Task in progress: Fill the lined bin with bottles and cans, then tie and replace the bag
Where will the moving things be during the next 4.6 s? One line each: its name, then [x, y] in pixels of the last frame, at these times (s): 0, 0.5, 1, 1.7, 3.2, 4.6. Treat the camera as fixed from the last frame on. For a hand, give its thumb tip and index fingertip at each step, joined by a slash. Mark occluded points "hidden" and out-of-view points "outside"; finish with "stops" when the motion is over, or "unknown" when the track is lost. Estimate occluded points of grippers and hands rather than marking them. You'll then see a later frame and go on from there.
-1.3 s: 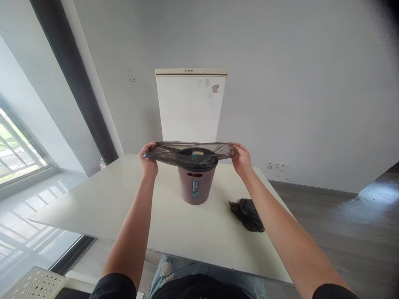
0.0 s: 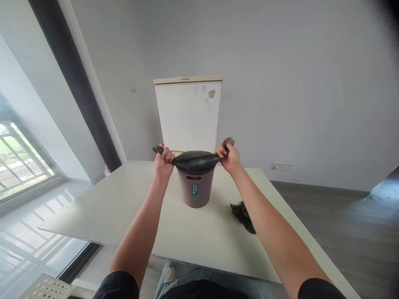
left hand: [164, 146]/[163, 149] [188, 144]/[188, 147] [198, 148]/[197, 143] [202, 150]/[201, 150] [192, 151]/[193, 154] [181, 156]/[182, 154]
right hand: [226, 138]/[225, 146] [206, 148]/[208, 147] [201, 154]/[203, 151] [198, 155]/[204, 150] [200, 154]/[195, 147] [215, 165]/[219, 171]

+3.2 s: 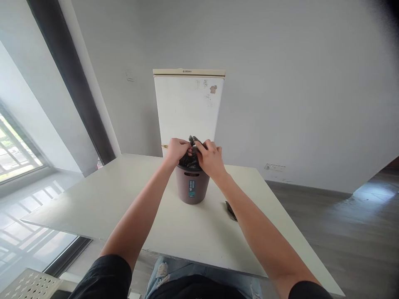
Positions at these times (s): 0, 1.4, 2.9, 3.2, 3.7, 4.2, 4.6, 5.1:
black bag of bottles and cans: [190, 159] [193, 158] [224, 125] [257, 145] [232, 167] [235, 176] [242, 180] [245, 180]
left hand: [191, 146]/[192, 150] [179, 151]/[180, 150] [175, 178]/[176, 183] [178, 181]/[179, 186] stops
right hand: [199, 150]/[194, 143] [213, 162]/[218, 168] [295, 70]/[275, 85] [333, 104]/[311, 113] [268, 145]/[260, 150] [274, 159]/[268, 163] [279, 170]/[274, 174] [274, 178]/[271, 183]

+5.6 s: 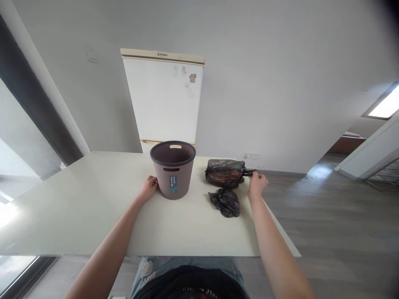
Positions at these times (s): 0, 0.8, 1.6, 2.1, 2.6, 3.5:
empty black bin liner: [226, 202] [226, 200] [195, 210] [193, 211] [197, 216] [205, 223]
left hand: [158, 181]/[161, 182] [154, 183]/[157, 180] [184, 207]/[186, 203] [161, 201]/[165, 200] [138, 203]/[139, 194] [158, 211]/[164, 205]
right hand: [254, 170]/[253, 176] [249, 190]/[241, 185] [217, 216]/[221, 204] [229, 208]/[229, 208] unknown

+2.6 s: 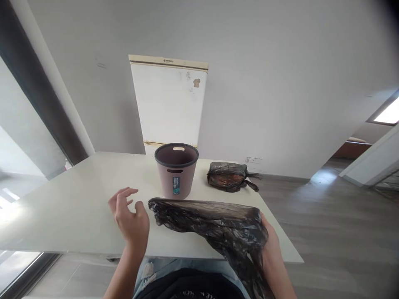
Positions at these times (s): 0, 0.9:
empty black bin liner: [200, 216] [207, 224]
left hand: [143, 202]/[144, 193] [162, 210]/[167, 205]

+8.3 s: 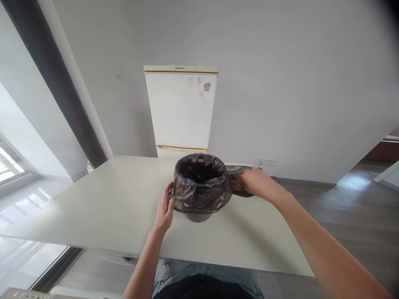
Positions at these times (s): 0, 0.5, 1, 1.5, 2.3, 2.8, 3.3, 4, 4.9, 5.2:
mauve plastic waste bin: [199, 194] [199, 194] [199, 194] [199, 194] [199, 194] [199, 193] [199, 192] [195, 182] [197, 180] [197, 180]
empty black bin liner: [201, 184] [200, 186] hidden hidden [199, 182] [199, 181] [198, 183] [193, 170] stops
left hand: [171, 197]/[172, 185] [162, 201]/[168, 203] [183, 204]/[170, 186] [169, 201]/[168, 194] [181, 205]/[173, 187] [191, 209]/[178, 189] [193, 213]/[184, 194] [183, 203]/[179, 191] [194, 218]/[182, 226] [195, 217]/[182, 227]

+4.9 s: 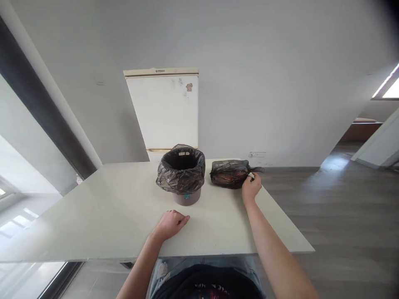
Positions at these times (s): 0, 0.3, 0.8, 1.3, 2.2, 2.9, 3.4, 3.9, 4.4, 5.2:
black bag of bottles and cans: [229, 174] [227, 175] [227, 175] [251, 203] [223, 243] [217, 243] [217, 233] [214, 223] [216, 211] [227, 216]
left hand: [188, 216]/[177, 225] [188, 215]/[177, 226] [188, 216]/[177, 225] [190, 211]/[182, 222] [202, 205]/[202, 197] [197, 202]/[196, 198] [194, 201]/[196, 200] [187, 198]/[188, 195] [185, 208]/[190, 207] [183, 217]/[194, 205]
right hand: [251, 177]/[252, 172] [242, 179]/[247, 173] [247, 177]/[247, 175] [260, 184]/[263, 184] [211, 194]/[202, 192] [211, 197]/[203, 193] [221, 181]/[218, 183] [237, 167]/[233, 172] [260, 170]/[256, 177] [262, 181]/[260, 188]

